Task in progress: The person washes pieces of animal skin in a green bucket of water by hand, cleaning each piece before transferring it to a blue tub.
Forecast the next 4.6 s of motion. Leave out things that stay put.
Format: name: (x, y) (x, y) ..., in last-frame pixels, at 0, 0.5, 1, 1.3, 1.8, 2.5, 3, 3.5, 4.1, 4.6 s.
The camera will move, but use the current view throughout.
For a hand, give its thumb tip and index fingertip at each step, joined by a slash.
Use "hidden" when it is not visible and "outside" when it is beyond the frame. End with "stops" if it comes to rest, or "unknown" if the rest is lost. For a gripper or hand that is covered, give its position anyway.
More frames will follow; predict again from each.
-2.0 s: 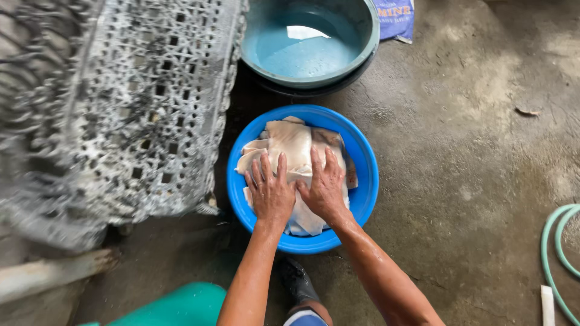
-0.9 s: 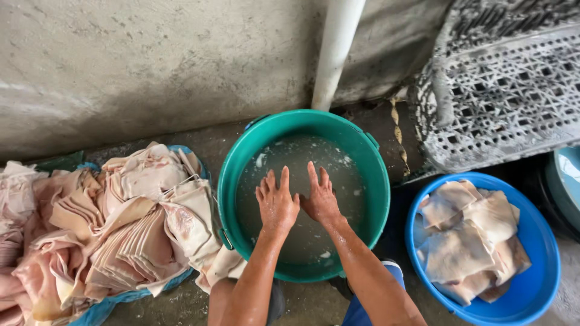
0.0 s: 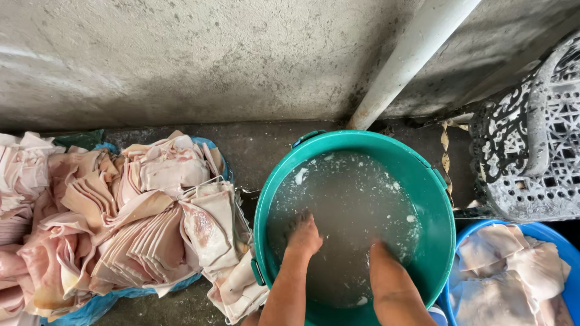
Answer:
bunch of pale animal skin sheets: hidden (350, 208) (325, 213) (315, 214) (326, 220) (322, 226) (325, 213) (316, 206) (318, 215) (327, 221)
left hand: (321, 239)/(307, 213) (314, 188)/(321, 195) (314, 203)/(326, 203) (301, 203)/(314, 198) (315, 200)/(313, 204) (317, 220)/(306, 215) (316, 212)/(313, 209) (294, 199)/(312, 197) (314, 208)/(313, 205) (303, 195)/(321, 198)
right hand: (353, 238)/(364, 225) (345, 202)/(351, 188) (342, 194)/(342, 192) (308, 228)/(305, 212) (322, 206)/(326, 190) (346, 236)/(347, 234) (347, 217)/(353, 206) (308, 206)/(308, 188) (332, 205)/(329, 200) (318, 209)/(321, 197)

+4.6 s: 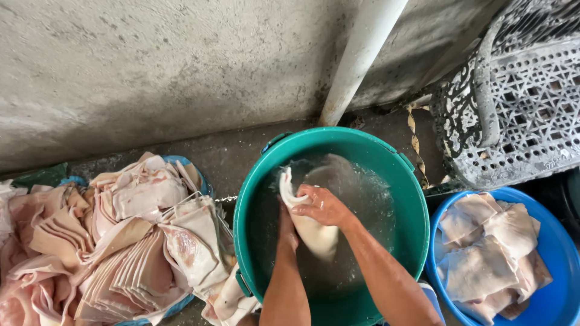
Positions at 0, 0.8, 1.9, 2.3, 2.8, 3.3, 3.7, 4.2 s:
bunch of pale animal skin sheets: (310, 220) (303, 220) (325, 204) (294, 201) (309, 217) (307, 217) (300, 210) (315, 206)
left hand: (284, 198)/(303, 198) (275, 206)/(301, 200) (289, 207)/(299, 201) (269, 209)/(289, 196) (290, 212)/(302, 208) (294, 206)/(294, 207) (297, 211)/(298, 214) (293, 203)/(308, 199)
right hand: (299, 210)/(301, 198) (319, 205)/(325, 198) (345, 197)/(331, 192) (296, 207)/(299, 182) (311, 198)/(318, 189) (311, 197)/(319, 186) (318, 203)/(315, 202) (317, 207)/(316, 177)

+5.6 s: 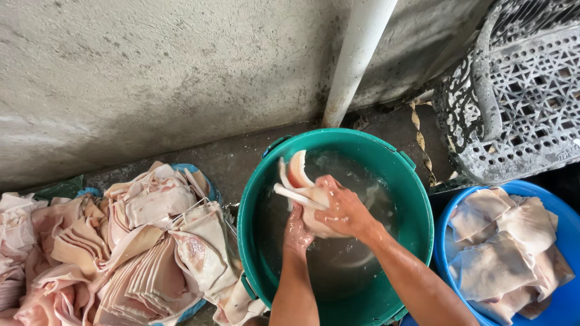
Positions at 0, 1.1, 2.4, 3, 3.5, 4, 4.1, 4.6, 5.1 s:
bunch of pale animal skin sheets: (310, 197) (308, 206) (341, 173) (343, 178) (347, 184) (354, 188) (354, 189) (356, 196) (450, 216)
left hand: (294, 201)/(311, 193) (303, 215)/(298, 200) (314, 197)/(312, 178) (310, 201)/(312, 187) (317, 201)/(314, 186) (326, 205)/(327, 192) (329, 207)/(328, 191) (337, 214)/(337, 197) (434, 225)/(436, 206)
right hand: (314, 214)/(318, 184) (328, 210)/(324, 193) (382, 203)/(379, 160) (383, 209)/(383, 166) (389, 213)/(390, 170) (393, 219)/(394, 177) (393, 220)/(394, 177) (392, 225)/(397, 185) (480, 260)/(499, 223)

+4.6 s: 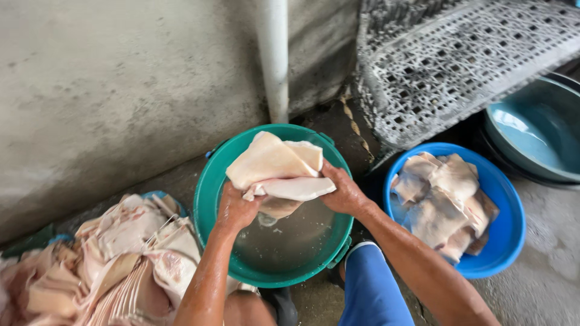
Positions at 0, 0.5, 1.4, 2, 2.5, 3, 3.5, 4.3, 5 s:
bunch of pale animal skin sheets: (279, 172) (340, 167) (522, 211) (500, 219) (481, 220) (473, 222) stops
left hand: (268, 189)/(265, 177) (332, 176)/(330, 162) (513, 215)/(513, 211) (494, 220)/(489, 194) (459, 235)/(478, 219) (478, 220)/(493, 203) (422, 174)/(427, 145) (240, 227)/(222, 209) (220, 203)/(242, 187)
right hand: (312, 189)/(305, 156) (371, 194)/(374, 163) (530, 233)/(543, 224) (508, 232)/(529, 231) (473, 229)/(489, 227) (480, 218)/(502, 213) (435, 168)/(467, 149) (251, 206)/(259, 175) (255, 212)/(249, 207)

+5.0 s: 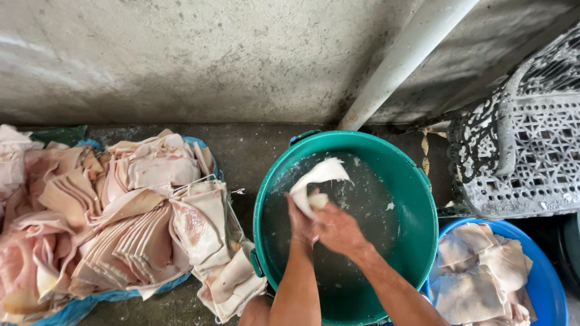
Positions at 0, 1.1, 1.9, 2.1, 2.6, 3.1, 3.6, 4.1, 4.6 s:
small cream animal skin piece: (314, 181) (307, 211) (289, 198) (310, 229) (337, 232) (312, 220) (308, 183) hidden hidden
pinkish animal skin piece: hidden hidden hidden hidden hidden (346, 193) (322, 224) (324, 186) (312, 230)
left hand: (282, 193)/(308, 184) (309, 200)/(314, 200) (282, 194)/(301, 192) (271, 202)/(288, 207) (343, 251)/(330, 237) (306, 196)/(308, 199) (302, 202)/(306, 213) (305, 196)/(306, 187) (299, 204)/(312, 197)
right hand: (317, 221)/(313, 212) (320, 200)/(319, 201) (297, 220)/(299, 199) (330, 199)/(341, 189) (337, 233)/(347, 227) (347, 194)/(350, 166) (326, 208)/(326, 194) (317, 211)/(319, 198) (301, 210)/(305, 191)

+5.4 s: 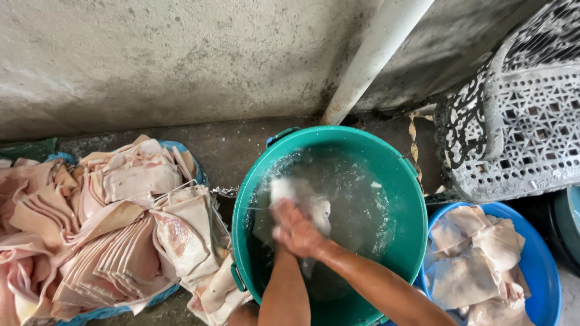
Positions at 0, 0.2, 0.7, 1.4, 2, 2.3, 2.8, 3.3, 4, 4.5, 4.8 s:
small cream animal skin piece: (264, 225) (264, 225) (264, 225) (281, 254) (350, 230) (309, 207) (318, 214) (322, 205) (349, 194) (349, 194) hidden
pinkish animal skin piece: (299, 204) (294, 193) (322, 199) (277, 186) (297, 202) (273, 186) (281, 200) (295, 198) hidden hidden hidden
large red-stained animal skin piece: hidden hidden hidden hidden hidden hidden hidden hidden hidden (338, 245) (349, 222)
left hand: (281, 204)/(295, 197) (280, 196)/(294, 189) (300, 187)/(305, 190) (273, 193)/(271, 183) (280, 201)/(291, 198) (266, 207)/(284, 197) (298, 207)/(288, 205) (311, 214)/(307, 211) (290, 212)/(278, 209) (278, 215)/(264, 207) (299, 212)/(277, 203)
right hand: (279, 228)/(279, 201) (298, 213)/(297, 196) (322, 200)/(318, 188) (291, 244)/(291, 240) (364, 208)/(348, 201) (329, 206)/(320, 199) (346, 218)/(350, 215) (333, 233)/(336, 231) (331, 239)/(333, 239) (349, 225)/(352, 225) (371, 208)/(362, 205)

